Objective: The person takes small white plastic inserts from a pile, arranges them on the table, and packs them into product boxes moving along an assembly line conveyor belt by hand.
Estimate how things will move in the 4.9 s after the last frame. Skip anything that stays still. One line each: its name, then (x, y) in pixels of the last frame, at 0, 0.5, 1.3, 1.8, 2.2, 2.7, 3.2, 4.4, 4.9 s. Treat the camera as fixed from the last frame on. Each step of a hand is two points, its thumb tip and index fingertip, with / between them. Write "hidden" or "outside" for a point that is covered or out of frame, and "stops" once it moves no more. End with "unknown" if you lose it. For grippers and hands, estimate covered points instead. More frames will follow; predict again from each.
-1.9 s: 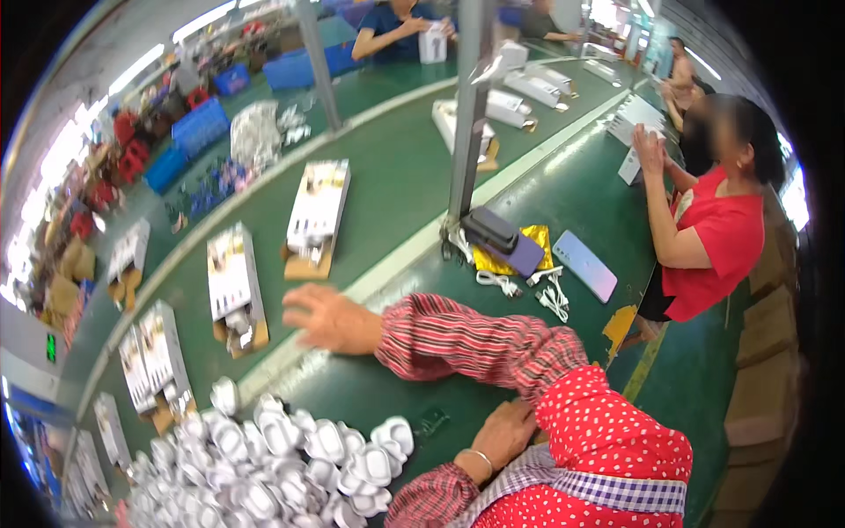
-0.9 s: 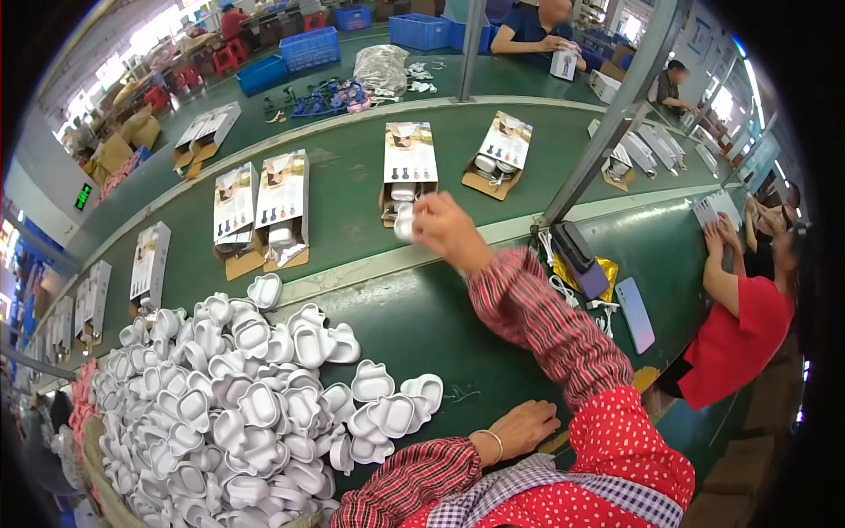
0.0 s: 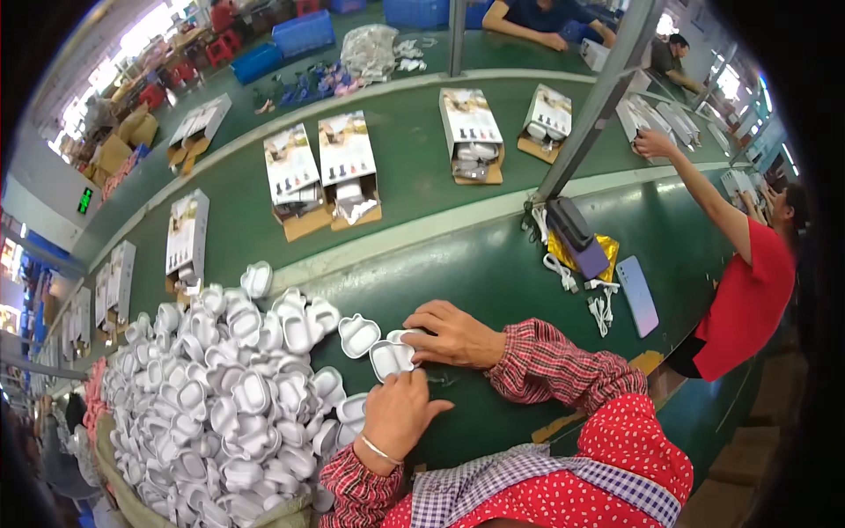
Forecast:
white plastic insert: (403, 343) (417, 334) (458, 188) (501, 161) hidden hidden hidden hidden hidden
white plastic insert: (389, 362) (387, 316) (401, 313) (430, 269) (481, 150) hidden hidden hidden hidden
white plastic insert: (358, 335) (358, 335) (358, 335) (358, 335) (375, 278) (388, 283) (428, 185) hidden hidden
white plastic insert: hidden hidden hidden hidden hidden hidden (323, 297) (358, 307) (395, 273)
white plastic insert: hidden hidden hidden hidden hidden (410, 335) (398, 350) (405, 332) (417, 307)
left hand: (449, 403)/(417, 387) (416, 352)/(398, 338) (434, 353)/(407, 321) (417, 315)/(402, 284) (411, 313)/(396, 299) (409, 318)/(386, 299) (395, 355)/(376, 331) (416, 351)/(402, 336) (418, 348)/(395, 334)
right hand: (419, 360)/(407, 342) (440, 346)/(435, 334) (453, 198)/(450, 180) (450, 287)/(443, 280) (486, 154)/(480, 152) (417, 303)/(406, 288) (452, 179)/(449, 176) (377, 301)/(367, 294) (415, 291)/(412, 281)

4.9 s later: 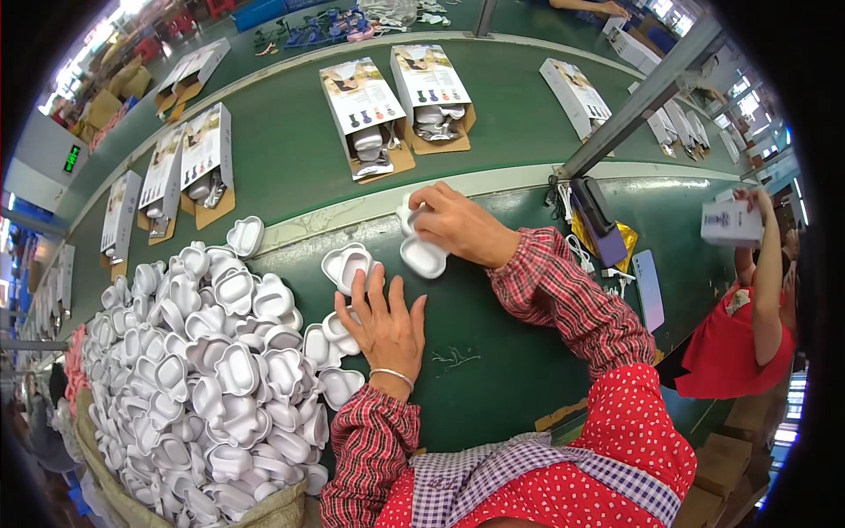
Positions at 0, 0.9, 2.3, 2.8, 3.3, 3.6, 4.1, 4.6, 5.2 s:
white plastic insert: (424, 256) (463, 134) hidden hidden hidden hidden hidden hidden hidden
white plastic insert: (347, 267) (328, 266) (386, 104) (464, 98) hidden hidden hidden hidden hidden
white plastic insert: hidden hidden (371, 240) (385, 250) (404, 168) (457, 94) hidden hidden hidden
white plastic insert: hidden hidden (397, 238) (413, 241) (413, 241) (413, 241) (368, 248) (430, 102) (478, 67)
white plastic insert: hidden hidden (315, 312) (315, 312) (315, 312) (308, 305) (295, 294) (302, 292) (291, 296)
left hand: (419, 301)/(398, 282) (392, 301)/(374, 281) (377, 278)/(359, 232) (380, 280)/(362, 236) (371, 274)/(358, 241) (360, 276)/(335, 248) (355, 275)/(340, 246) (365, 276)/(353, 253) (362, 286)/(351, 267)
right hand: (423, 239)/(423, 227) (466, 144)/(468, 134) (381, 118)/(382, 108) (410, 277)/(405, 247) (421, 190)/(430, 179) (449, 89)/(459, 82) (401, 290)/(391, 266) (434, 123)/(437, 120) (479, 74)/(478, 67)

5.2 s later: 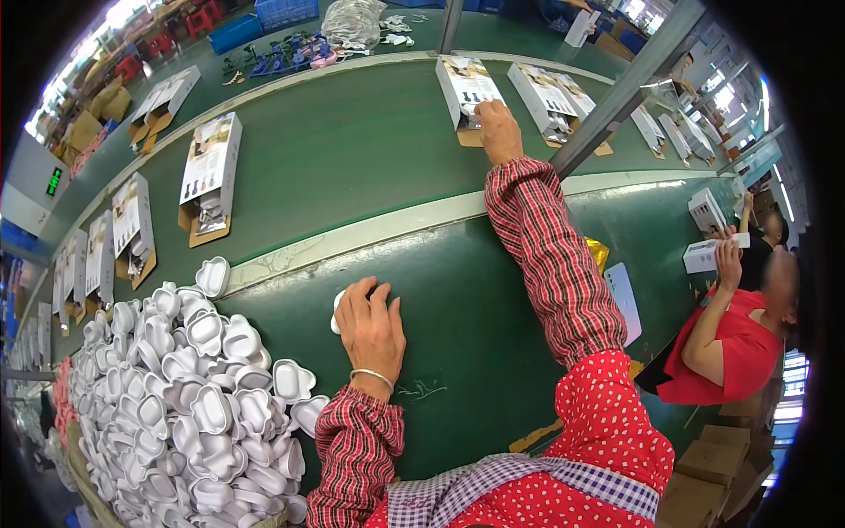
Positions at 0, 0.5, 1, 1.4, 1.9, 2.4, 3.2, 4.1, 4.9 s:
white plastic insert: (339, 312) (348, 304) (346, 324) (326, 169) (366, 146) hidden hidden hidden hidden
white plastic insert: hidden hidden hidden (309, 296) (327, 308) (319, 172) hidden hidden hidden
white plastic insert: hidden hidden hidden hidden (133, 325) (133, 325) (133, 325) (314, 198) (468, 135)
white plastic insert: hidden hidden hidden (249, 306) (252, 313) (252, 313) (252, 313) (252, 313) (294, 283)
left hand: (393, 303)/(385, 288) (370, 307)/(347, 286) (240, 273)/(211, 266) (331, 316)/(299, 293) (522, 458)/(508, 449) (518, 430)/(516, 422) (520, 429)/(519, 421) (514, 435)/(515, 424) (319, 307)/(304, 284)
right hand: (479, 116)/(478, 109) (390, 307)/(377, 288) (379, 333)/(373, 317) (338, 179)/(346, 168) (368, 334)/(355, 314) (330, 178)/(331, 172) (346, 333)/(338, 322) (357, 207)/(347, 185) (469, 139)/(472, 134)

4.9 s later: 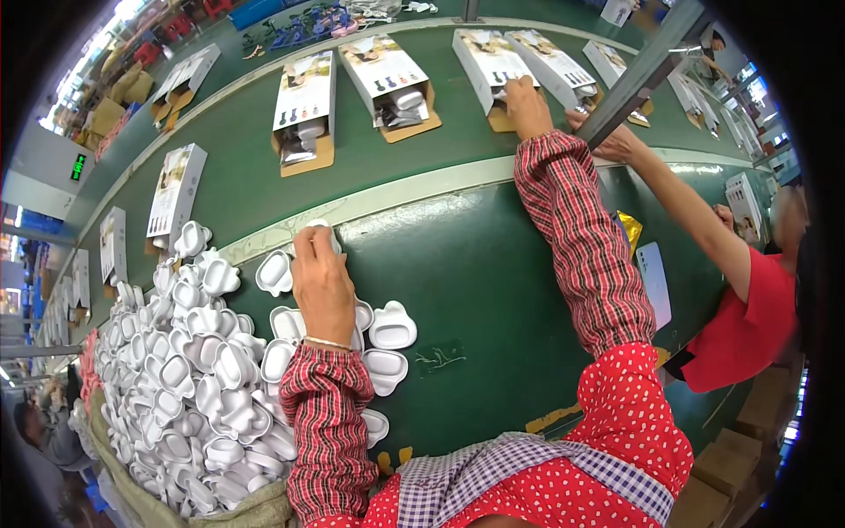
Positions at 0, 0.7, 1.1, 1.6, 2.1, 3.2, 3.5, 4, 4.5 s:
white plastic insert: (321, 235) (491, 100) (499, 89) hidden hidden hidden hidden hidden hidden
white plastic insert: (391, 326) (391, 326) (391, 326) (562, 297) (557, 312) (390, 211) (286, 176) (292, 157) hidden
white plastic insert: (384, 370) (446, 311) (493, 264) (462, 97) (496, 93) hidden hidden hidden hidden
white plastic insert: (193, 239) (193, 239) (193, 239) (193, 239) (360, 164) (449, 138) (314, 362) stops
white plastic insert: hidden (204, 214) (204, 214) (204, 214) (204, 214) (204, 214) (332, 166) (268, 239) (229, 315)
white plastic insert: hidden hidden hidden hidden hidden (195, 241) (195, 241) (222, 227) (249, 215)
left hand: (346, 258)/(331, 236) (484, 114)/(479, 104) (500, 156)/(495, 147) (538, 298)/(541, 284) (532, 338)/(550, 318) (398, 244)/(396, 231) (295, 186)/(285, 182) (268, 182)/(251, 167) (286, 214)/(278, 202)
right hand: (506, 95)/(509, 90) (424, 365)/(397, 355) (505, 304)/(506, 283) (463, 105)/(464, 95) (375, 190)/(371, 173) (430, 145)/(453, 131) (375, 179)/(378, 155) (348, 229)/(348, 215) (285, 314)/(279, 306)

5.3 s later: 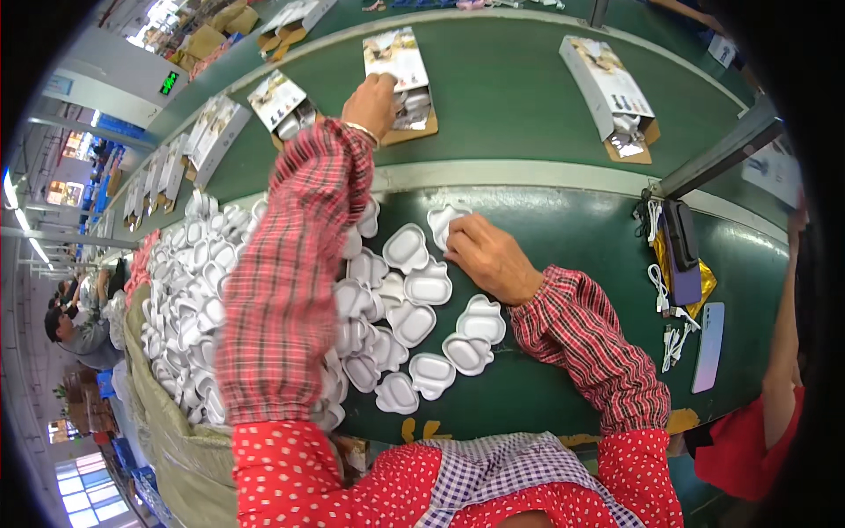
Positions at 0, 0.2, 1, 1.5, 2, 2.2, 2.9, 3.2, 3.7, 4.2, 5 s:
white plastic insert: (446, 224) (466, 211) (490, 210) (469, 146) (471, 98) hidden hidden hidden hidden hidden hidden
white plastic insert: (405, 247) (405, 247) (405, 247) (405, 247) (405, 247) (403, 230) (378, 118) (421, 101) (486, 94) (534, 97) hidden
white plastic insert: hidden hidden (248, 187) (248, 187) (248, 187) (248, 187) (248, 187) (248, 187) (248, 187) (497, 136) (557, 90)
left hand: (401, 100)/(392, 84) (436, 258)/(450, 222) (433, 370)/(446, 331) (572, 431)/(579, 422) (589, 431)/(588, 423) (585, 379)/(587, 371) (574, 349)/(577, 340) (574, 348)/(576, 340) (570, 346)/(573, 336) (563, 346)/(566, 337) (552, 343)/(559, 333)
right hand: (455, 259)/(458, 246) (476, 235)/(481, 226) (483, 235)/(488, 225) (485, 154)/(494, 148) (500, 101)/(497, 92) (470, 224)/(456, 222) (406, 121)/(405, 116) (446, 104)/(448, 100) (497, 118)/(499, 112) (523, 160)/(520, 149) (555, 104)/(560, 100)

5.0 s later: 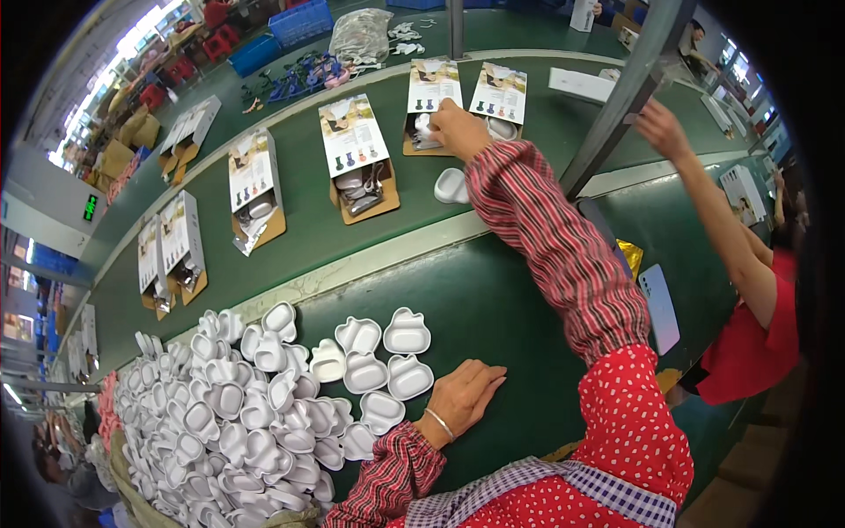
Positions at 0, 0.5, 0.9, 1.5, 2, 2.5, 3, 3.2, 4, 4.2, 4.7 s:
white plastic insert: (407, 331) (407, 331) (397, 283) (424, 260) (435, 146) hidden hidden hidden hidden hidden hidden
white plastic insert: (409, 376) (409, 376) (429, 297) (397, 313) (402, 313) (407, 313) (409, 312) (413, 312) (409, 307) (404, 305) (406, 300)
white plastic insert: (425, 127) (466, 122) hidden hidden hidden hidden hidden hidden hidden hidden hidden
white plastic insert: (452, 186) (483, 173) (454, 151) hidden hidden hidden hidden hidden hidden hidden hidden
white plastic insert: (358, 335) (358, 335) (384, 273) (380, 251) (380, 251) (381, 164) (418, 157) hidden hidden hidden hidden
white plastic insert: (364, 372) (364, 372) (370, 310) (358, 283) (358, 283) (358, 283) (358, 284) (363, 271) hidden hidden hidden
white plastic insert: (382, 411) (382, 411) (376, 381) (363, 354) stops
left hand: (500, 381)/(502, 371) (468, 376)/(466, 359) (439, 327)/(426, 297) (427, 329)/(406, 303) (430, 330)/(415, 303) (435, 329)/(419, 302) (436, 326)/(419, 300) (438, 324)/(421, 298) (439, 320)/(418, 298) (437, 317)/(415, 293) (378, 435)/(319, 432)
right hand: (432, 137)/(436, 131) (479, 190)/(486, 177) (452, 157)/(454, 150) (442, 275)/(444, 267) (406, 202)/(400, 188) (391, 166)/(387, 157) (376, 293)/(376, 278) (382, 284)/(380, 268) (396, 252)/(392, 245) (387, 258)/(385, 255) (389, 258)/(391, 256)

